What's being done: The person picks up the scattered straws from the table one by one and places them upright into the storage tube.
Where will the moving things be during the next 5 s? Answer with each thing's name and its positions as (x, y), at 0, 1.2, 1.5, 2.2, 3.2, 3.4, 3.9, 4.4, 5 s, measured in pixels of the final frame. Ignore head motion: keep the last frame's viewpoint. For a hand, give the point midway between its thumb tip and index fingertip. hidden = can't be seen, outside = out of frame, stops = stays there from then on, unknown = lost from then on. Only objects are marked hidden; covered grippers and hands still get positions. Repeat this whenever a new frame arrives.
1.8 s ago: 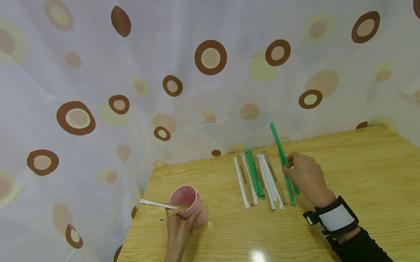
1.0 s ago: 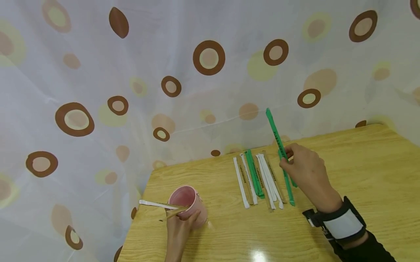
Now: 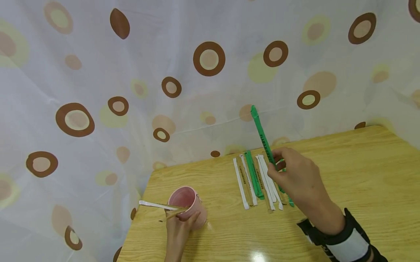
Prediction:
green wrapped straw: (268, 149) (218, 177) (209, 184) (188, 184) (174, 187) (173, 187) (174, 191) stops
right hand: (273, 161) (227, 187) (218, 190) (197, 188) (185, 191) (185, 192) (184, 192) (214, 175) (273, 160)

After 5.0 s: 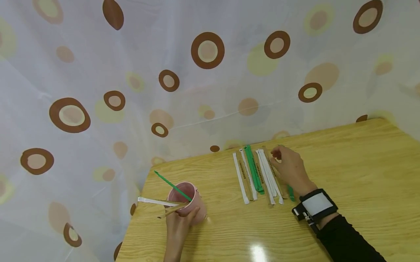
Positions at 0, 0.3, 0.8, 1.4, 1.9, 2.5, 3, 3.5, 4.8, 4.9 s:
green wrapped straw: (291, 192) (291, 192) (291, 192) (291, 175) (293, 172) (291, 161) (287, 154) (287, 151) (277, 148) (277, 148)
right hand: (274, 155) (287, 160) (290, 170) (293, 180) (291, 177) (289, 164) (286, 158) (284, 155) (276, 156) (275, 156)

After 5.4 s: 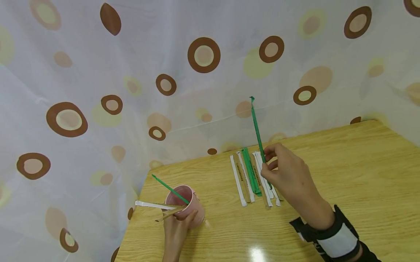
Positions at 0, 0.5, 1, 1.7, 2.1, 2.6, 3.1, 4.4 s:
green wrapped straw: (261, 144) (250, 148) (237, 158) (211, 174) (190, 178) (178, 180) (170, 180) (167, 195)
right hand: (267, 159) (259, 164) (245, 171) (219, 180) (201, 183) (190, 184) (183, 186) (209, 172)

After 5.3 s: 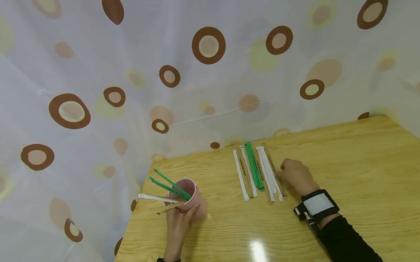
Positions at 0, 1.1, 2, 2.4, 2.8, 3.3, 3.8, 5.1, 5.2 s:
brown paper-wrapped straw: (274, 169) (277, 168) (276, 145) (272, 137) (271, 132) (268, 130) (266, 132) (196, 171) (193, 173)
right hand: (282, 171) (283, 176) (280, 159) (278, 154) (278, 152) (276, 152) (273, 155) (206, 177) (203, 178)

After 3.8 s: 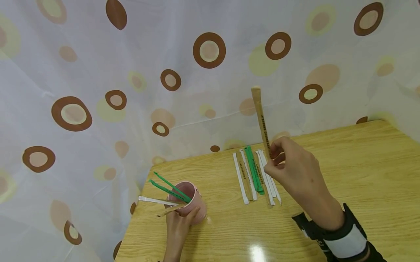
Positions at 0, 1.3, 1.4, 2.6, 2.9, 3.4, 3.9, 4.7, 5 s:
brown paper-wrapped straw: (265, 135) (196, 173) (193, 175) (179, 183) (182, 177) stops
white paper-wrapped straw: (271, 178) (271, 178) (271, 178) (271, 178) (271, 178) (271, 178) (271, 178) (273, 175) (272, 169)
right hand: (273, 158) (207, 179) (203, 180) (193, 187) (212, 176) (263, 168) (279, 182) (277, 181) (277, 177)

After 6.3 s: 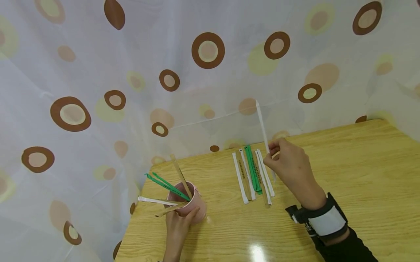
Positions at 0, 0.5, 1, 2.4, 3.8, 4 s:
white paper-wrapped straw: (266, 140) (264, 137) (259, 137) (219, 164) (175, 180) (174, 180)
right hand: (272, 151) (271, 151) (267, 153) (232, 180) (189, 187) (188, 187)

